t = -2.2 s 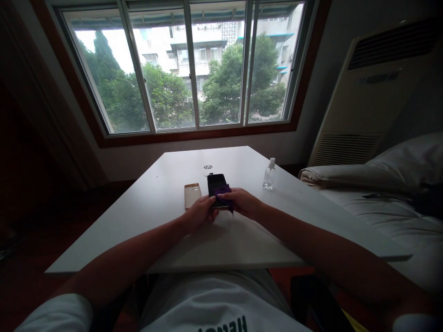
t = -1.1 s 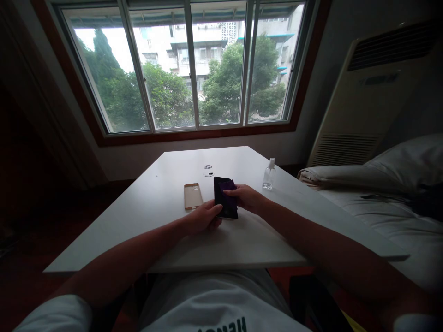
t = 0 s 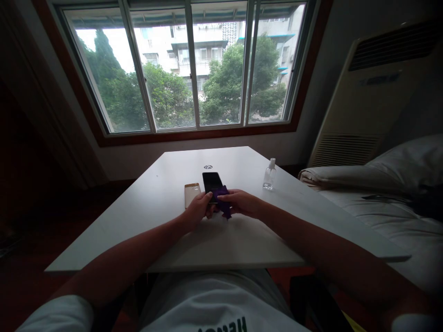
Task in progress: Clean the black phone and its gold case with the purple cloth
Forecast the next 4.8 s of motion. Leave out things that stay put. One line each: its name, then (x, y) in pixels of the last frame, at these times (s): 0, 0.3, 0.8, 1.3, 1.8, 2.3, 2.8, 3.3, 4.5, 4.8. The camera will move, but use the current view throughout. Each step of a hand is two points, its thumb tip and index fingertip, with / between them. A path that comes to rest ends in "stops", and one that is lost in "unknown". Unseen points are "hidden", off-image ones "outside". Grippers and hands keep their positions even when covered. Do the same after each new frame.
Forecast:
black phone with pale back: (214, 189) (215, 189) (218, 191) (216, 191) (214, 189) (214, 188) (219, 191) (222, 195) (221, 195) (225, 199)
purple cloth: (222, 200) (222, 200) (223, 203) (225, 200) (225, 201) (225, 200) (255, 162) (217, 185) (214, 188) (221, 183)
left hand: (214, 192)/(214, 202) (215, 192)/(215, 202) (215, 191)/(223, 204) (214, 189)/(218, 207) (217, 194)/(217, 204) (217, 196)/(217, 202) (215, 196)/(218, 201) (216, 197)/(217, 203) (219, 204)/(218, 206) (222, 206)/(222, 209)
right hand: (220, 198)/(215, 198) (218, 200)/(215, 200) (215, 197)/(217, 203) (223, 189)/(226, 198) (223, 188)/(225, 198) (221, 186)/(225, 199) (253, 161)/(253, 158) (223, 195)/(215, 182) (223, 210)/(211, 186) (227, 200)/(218, 178)

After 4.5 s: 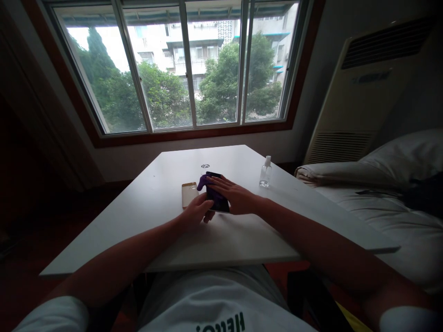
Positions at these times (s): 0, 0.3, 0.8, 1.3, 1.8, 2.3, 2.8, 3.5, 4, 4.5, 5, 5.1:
purple cloth: (210, 186) (218, 181) (219, 180) (220, 182) (223, 184) (224, 181) (223, 182) (223, 183) (222, 184) (224, 183) stops
left hand: (216, 202)/(215, 203) (219, 203)/(219, 207) (211, 195)/(212, 204) (206, 191)/(209, 200) (207, 191)/(211, 200) (202, 183)/(218, 203) (199, 182)/(213, 199) (211, 201)/(223, 192) (208, 200)/(223, 195) (206, 202)/(217, 200) (208, 202)/(215, 195) (208, 202)/(216, 194)
right hand: (220, 208)/(208, 184) (224, 198)/(215, 176) (225, 194)/(217, 174) (223, 195)/(219, 177) (228, 192)/(219, 178) (232, 186)/(220, 173) (230, 188)/(219, 175) (229, 190)/(218, 178) (228, 190)/(218, 178) (227, 188)/(222, 174) stops

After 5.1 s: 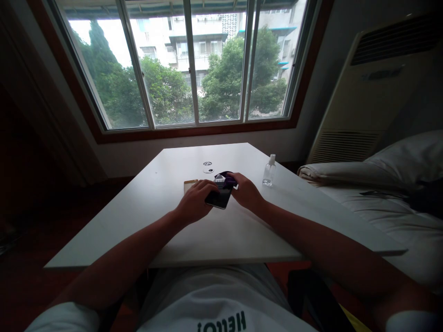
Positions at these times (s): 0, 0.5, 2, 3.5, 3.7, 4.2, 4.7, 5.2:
black phone with pale back: (221, 191) (222, 191) (219, 193) (213, 179) (216, 184) (216, 187) stops
purple cloth: (229, 182) (228, 182) (221, 191) (217, 179) (219, 184) (221, 187) (216, 189) (214, 186)
left hand: (211, 200)/(219, 192) (212, 204)/(225, 189) (214, 196)/(219, 196) (199, 174)/(198, 172) (202, 178)/(202, 175) (208, 185)/(202, 180) (211, 190)/(195, 175) (209, 187)/(213, 179)
right hand: (230, 186)/(226, 173) (230, 186)/(225, 174) (223, 196)/(213, 187) (220, 193)/(224, 198) (218, 202)/(227, 206) (220, 196)/(222, 195) (218, 198)/(225, 202) (218, 196)/(222, 197)

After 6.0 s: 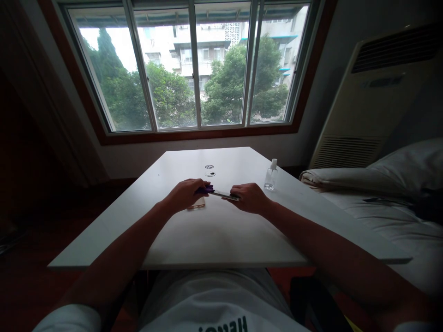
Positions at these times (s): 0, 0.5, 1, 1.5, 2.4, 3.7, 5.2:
black phone with pale back: (219, 195) (217, 200) (217, 203) (217, 200) (213, 202) (219, 196) (218, 186)
purple cloth: (203, 191) (206, 197) (207, 201) (208, 201) (199, 196) (198, 195) (192, 186)
left hand: (208, 195)/(209, 189) (207, 201)/(217, 192) (203, 205)/(218, 190) (210, 204)/(218, 193) (203, 187)/(200, 197) (203, 185)/(209, 190) (183, 167)/(206, 174)
right hand: (227, 199)/(235, 199) (232, 203)/(231, 203) (232, 202)/(229, 201) (223, 201)/(231, 201) (218, 208)/(226, 209) (225, 203)/(237, 202) (225, 193)/(223, 192)

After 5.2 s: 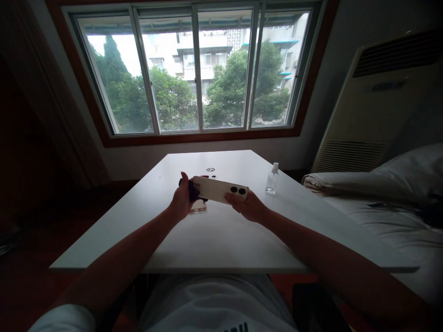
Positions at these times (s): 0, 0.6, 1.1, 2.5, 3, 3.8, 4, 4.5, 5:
black phone with pale back: (219, 190) (215, 200) (218, 195) (222, 190) (222, 190) (222, 189) (223, 189) (223, 187) (224, 190)
purple cloth: (193, 190) (192, 190) (195, 191) (202, 196) (203, 198) stops
left hand: (184, 171)/(207, 178) (184, 172)/(205, 180) (201, 178)/(205, 183) (215, 204)/(213, 183) (216, 201)/(214, 186) (217, 201)/(212, 185) (217, 201)/(212, 185) (215, 198)/(211, 207) (215, 196)/(209, 212)
right hand: (226, 197)/(224, 196) (224, 205)/(221, 205) (226, 197)/(230, 204) (231, 186)/(234, 199) (236, 179)/(232, 184) (242, 178)/(234, 177) (243, 179)/(235, 178) (235, 186)/(233, 181) (233, 184)/(232, 181)

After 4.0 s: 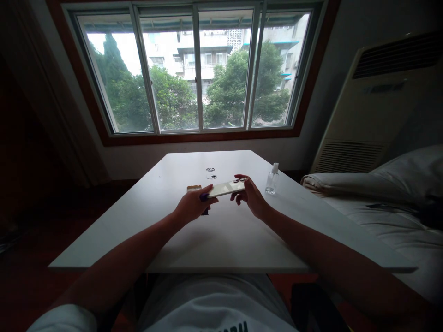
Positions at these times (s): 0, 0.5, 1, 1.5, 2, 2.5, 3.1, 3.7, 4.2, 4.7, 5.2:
black phone with pale back: (224, 189) (224, 186) (225, 190) (216, 208) (216, 214) (218, 212) (226, 194) (223, 198) (225, 195) (231, 189) (231, 190)
purple cloth: (204, 198) (204, 200) (205, 200) (208, 198) (210, 199) (217, 195) (225, 192) (225, 195) stops
left hand: (218, 200)/(213, 185) (216, 197)/(212, 206) (216, 196)/(209, 211) (217, 197)/(214, 182) (220, 198)/(218, 177) (237, 231)/(241, 198) (229, 214)/(231, 198) (228, 210)/(234, 194) (229, 218)/(235, 200) (229, 219)/(235, 197) (229, 220)/(234, 196)
right hand: (245, 179)/(236, 178) (236, 185)/(234, 181) (234, 184)/(233, 180) (224, 196)/(222, 192) (223, 199)/(218, 195) (225, 199)/(220, 197) (233, 186)/(232, 186) (230, 187)/(228, 186) (231, 187)/(231, 186) (239, 183)/(239, 185) (239, 183)/(240, 186)

